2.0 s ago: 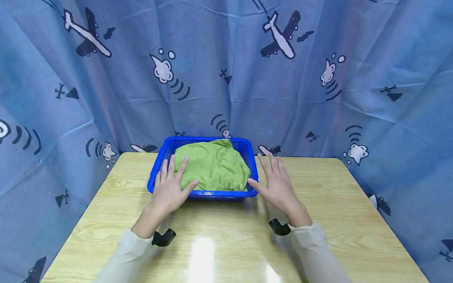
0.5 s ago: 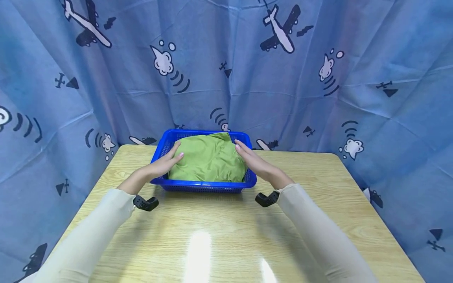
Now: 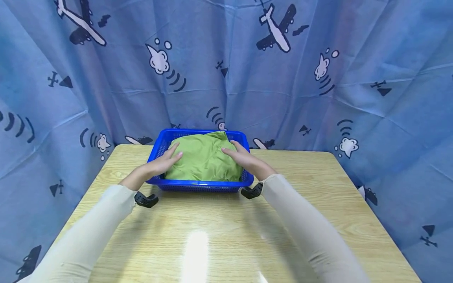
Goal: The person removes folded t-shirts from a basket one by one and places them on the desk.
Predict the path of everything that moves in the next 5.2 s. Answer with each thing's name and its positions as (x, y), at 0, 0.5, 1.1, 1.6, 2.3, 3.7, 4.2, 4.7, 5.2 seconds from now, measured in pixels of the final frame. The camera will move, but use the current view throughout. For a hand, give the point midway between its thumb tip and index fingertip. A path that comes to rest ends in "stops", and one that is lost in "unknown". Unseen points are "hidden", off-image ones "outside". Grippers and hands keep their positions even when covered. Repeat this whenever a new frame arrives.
green folded t-shirt: (205, 158) (204, 158) (204, 159) (205, 159) (203, 158) (233, 150) (259, 148) (282, 155) (288, 162)
left hand: (189, 146) (188, 145) (189, 145) (187, 144) (194, 158) (213, 144) (241, 140) (265, 148) (275, 153)
right hand: (234, 144) (239, 141) (239, 140) (237, 142) (228, 156) (259, 136) (286, 136) (306, 144) (312, 153)

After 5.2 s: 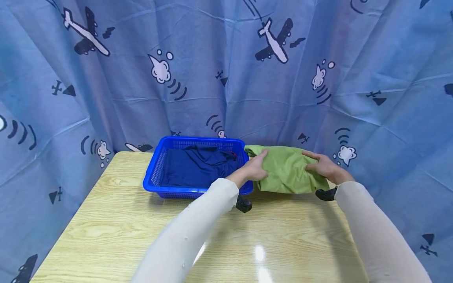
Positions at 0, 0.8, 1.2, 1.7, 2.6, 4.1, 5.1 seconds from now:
green folded t-shirt: (287, 169) (285, 177) stops
left hand: (274, 160) (273, 166) (279, 162) (276, 160) (241, 164) (184, 161) (185, 160)
right hand: (310, 160) (305, 166) (304, 168) (296, 160) (265, 157) (234, 159) (230, 154)

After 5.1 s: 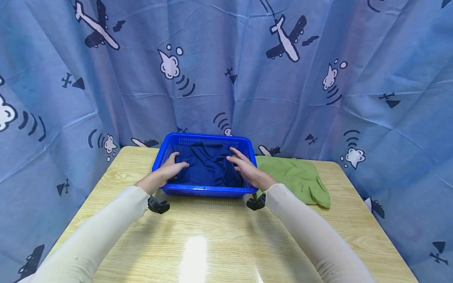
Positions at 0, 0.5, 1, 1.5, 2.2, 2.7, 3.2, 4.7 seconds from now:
navy blue folded t-shirt: (207, 165) (203, 165) (205, 165) (206, 164) (205, 165) (207, 165) (212, 161) (238, 149)
left hand: (191, 157) (196, 158) (196, 160) (198, 157) (202, 166) (198, 163) (198, 152) (220, 139)
right hand: (237, 152) (228, 152) (239, 154) (237, 154) (225, 168) (232, 163) (240, 150) (269, 137)

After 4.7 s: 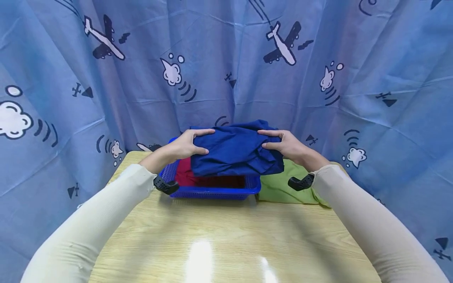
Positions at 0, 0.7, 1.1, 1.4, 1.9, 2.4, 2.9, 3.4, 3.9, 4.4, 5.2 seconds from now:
navy blue folded t-shirt: (236, 149) (271, 157) (292, 164) (302, 173) (319, 202) (302, 210) (301, 204) (300, 205) (289, 198) stops
left hand: (220, 140) (252, 147) (270, 156) (285, 170) (298, 201) (282, 213) (282, 206) (277, 204) (265, 205) (254, 198) (214, 163)
right hand: (268, 138) (301, 147) (320, 156) (335, 168) (346, 198) (330, 212) (328, 206) (335, 201) (346, 194) (315, 177) (269, 163)

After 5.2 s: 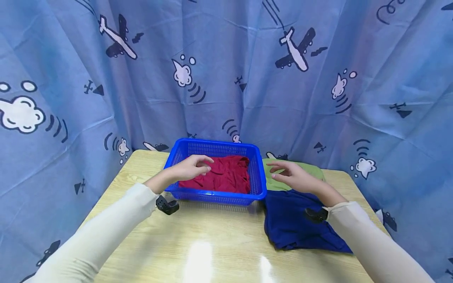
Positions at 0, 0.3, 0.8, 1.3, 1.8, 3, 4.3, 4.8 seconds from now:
left hand: (221, 166) (212, 165) (205, 164) (203, 168) (204, 166) (206, 173) (204, 172) (205, 161)
right hand: (277, 169) (260, 161) (246, 162) (244, 165) (244, 166) (232, 179) (237, 173) (243, 162)

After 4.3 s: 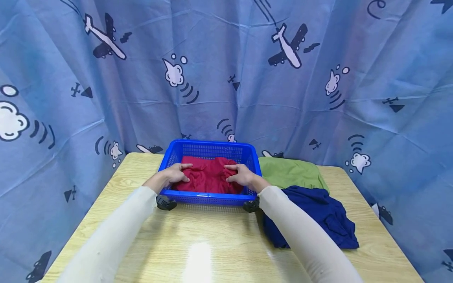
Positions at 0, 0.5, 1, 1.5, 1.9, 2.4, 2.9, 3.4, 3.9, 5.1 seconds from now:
red folded t-shirt: (209, 176) (210, 168) (220, 162) (232, 163) (245, 167) (265, 175) (285, 181) (307, 192) (323, 208) (369, 254)
left hand: (199, 173) (200, 162) (207, 157) (217, 157) (226, 161) (244, 167) (263, 177) (284, 188) (301, 203) (341, 246)
right hand: (233, 173) (238, 161) (250, 156) (264, 156) (276, 160) (296, 166) (316, 172) (336, 185) (355, 201) (405, 248)

